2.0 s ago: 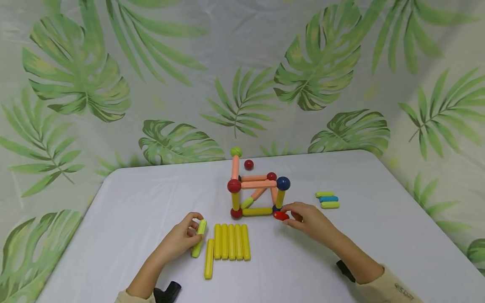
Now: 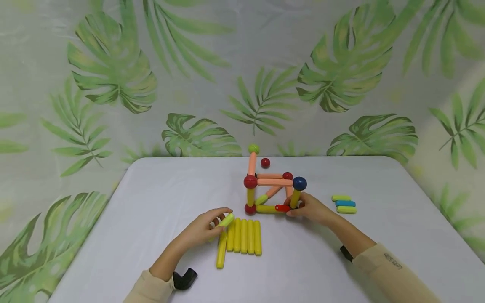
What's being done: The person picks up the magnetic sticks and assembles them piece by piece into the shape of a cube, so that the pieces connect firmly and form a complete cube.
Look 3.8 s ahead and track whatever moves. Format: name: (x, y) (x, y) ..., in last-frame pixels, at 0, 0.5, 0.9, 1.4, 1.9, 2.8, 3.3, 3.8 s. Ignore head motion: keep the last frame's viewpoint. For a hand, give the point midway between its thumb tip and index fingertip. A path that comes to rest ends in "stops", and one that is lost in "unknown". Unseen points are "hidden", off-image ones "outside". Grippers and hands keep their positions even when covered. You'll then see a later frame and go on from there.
long lime green magnetic stick: (223, 224) (244, 215) (258, 211) (264, 209) (264, 209) (263, 201) stops
left hand: (232, 218) (252, 212) (264, 211) (273, 208) (262, 206) (259, 188) (265, 186) (263, 184)

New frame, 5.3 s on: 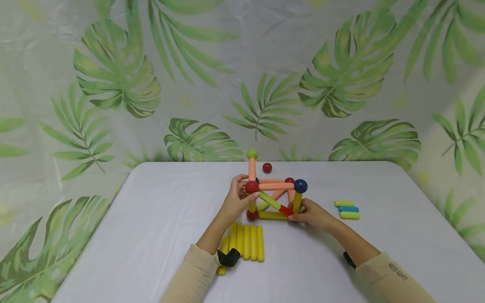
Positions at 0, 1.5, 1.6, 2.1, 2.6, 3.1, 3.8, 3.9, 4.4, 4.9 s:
magnetic stick cube frame: (274, 192) (266, 188) (264, 187) (261, 186) (258, 185) (255, 183) (248, 182) stops
short red magnetic stick: (286, 210) (276, 207) (272, 207) (263, 206) (266, 209) (254, 208) (242, 202) (240, 201) (231, 196) (231, 196)
long lime green magnetic stick: (270, 200) (259, 193) (256, 191) (252, 192) hidden hidden hidden hidden hidden hidden
long yellow magnetic stick: (260, 243) (260, 243) (260, 243) (260, 243) (260, 243) (260, 243) (260, 243) (260, 243) (264, 245) (260, 209)
left hand: (256, 184) (251, 177) (248, 173) (252, 174) (276, 188) (268, 186) (243, 185) (239, 184) (234, 182) (235, 180)
right hand: (292, 210) (287, 214) (284, 213) (279, 215) (282, 202) (273, 204) (260, 209) (260, 212) (262, 233) (256, 209)

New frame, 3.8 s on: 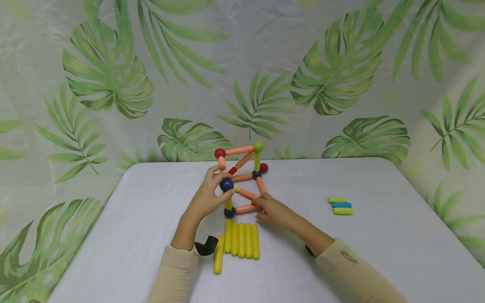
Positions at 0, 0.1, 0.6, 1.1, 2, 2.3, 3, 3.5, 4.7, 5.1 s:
short red magnetic stick: (236, 201) (235, 200) (225, 196) stops
long yellow magnetic stick: (255, 241) (255, 241) (259, 243) (254, 207) (243, 181) (237, 181) stops
red magnetic ball: (264, 168) (264, 168) (264, 168) (264, 168) (264, 168) (264, 168) (267, 175) (270, 167) (260, 179) (260, 179)
left hand: (237, 184) (234, 183) (228, 181) stops
right hand: (255, 207) (255, 210) (257, 231) (251, 207) (248, 179) (269, 168) (268, 174) (272, 168) (268, 180) (261, 211)

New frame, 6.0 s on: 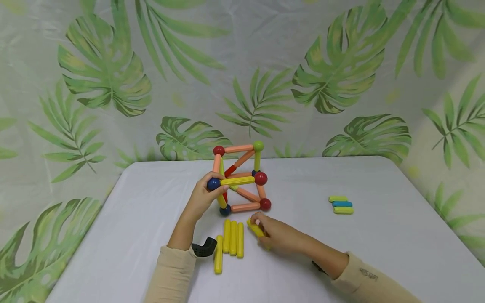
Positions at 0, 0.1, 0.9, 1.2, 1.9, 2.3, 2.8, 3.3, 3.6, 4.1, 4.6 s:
long yellow magnetic stick: (257, 231) (259, 222) (265, 192) stops
long yellow magnetic stick: (218, 254) (218, 254) (218, 254) (218, 254) (218, 254) (218, 254) (218, 254) (218, 254) (218, 255) (213, 251) (206, 234)
short lime green magnetic stick: (343, 210) (343, 210) (343, 210) (343, 210) (343, 210) (343, 210) (343, 210) (343, 210) (344, 211) (327, 217) (284, 213)
left hand: (230, 182) (230, 182) (230, 182) (231, 182) (232, 178) (230, 179) (210, 180) (220, 236) (224, 245) (219, 244) (212, 229)
right hand: (257, 230) (260, 217) (265, 192) (265, 190) (267, 179) (268, 178) (304, 183) (338, 205) (342, 211) (327, 217) (287, 214)

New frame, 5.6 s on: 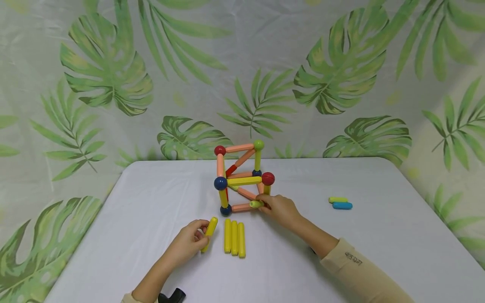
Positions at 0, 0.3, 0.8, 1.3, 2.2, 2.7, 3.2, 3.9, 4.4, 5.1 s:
long yellow magnetic stick: (208, 235) (208, 236) (209, 235) (215, 231) (238, 202) (235, 200) (236, 206) (240, 202) (239, 201) (239, 196)
left hand: (214, 230) (214, 231) (214, 230) (219, 227) (238, 203) (238, 199) (244, 202) (247, 201) (230, 188) (235, 191)

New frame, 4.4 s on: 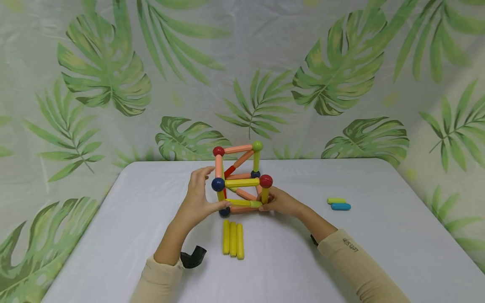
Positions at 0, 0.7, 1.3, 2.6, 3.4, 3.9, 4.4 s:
magnetic stick cube frame: (241, 181) (241, 181) (242, 181) (262, 178) (263, 180) stops
short red magnetic stick: hidden hidden hidden (238, 184) (247, 175) (253, 168) (253, 169)
long lime green magnetic stick: hidden hidden hidden (251, 163) (252, 163) (268, 158) (269, 159)
long yellow magnetic stick: (242, 183) (242, 183) (242, 183) (248, 176) (245, 174) (244, 161) (243, 161)
red magnetic ball: (266, 181) (266, 181) (266, 181) (265, 190) (263, 191) (243, 179) (241, 179)
long yellow magnetic stick: (265, 195) (265, 195) (265, 195) (263, 206) (261, 207) (245, 194) (243, 195)
long yellow magnetic stick: (238, 202) (238, 197) (239, 194) (246, 188) hidden hidden hidden
left hand: (229, 189) (234, 192) (234, 189) (238, 183) (269, 190) (251, 180) (249, 177)
right hand: (262, 203) (262, 203) (262, 202) (270, 211) (288, 189) (286, 199) (286, 217)

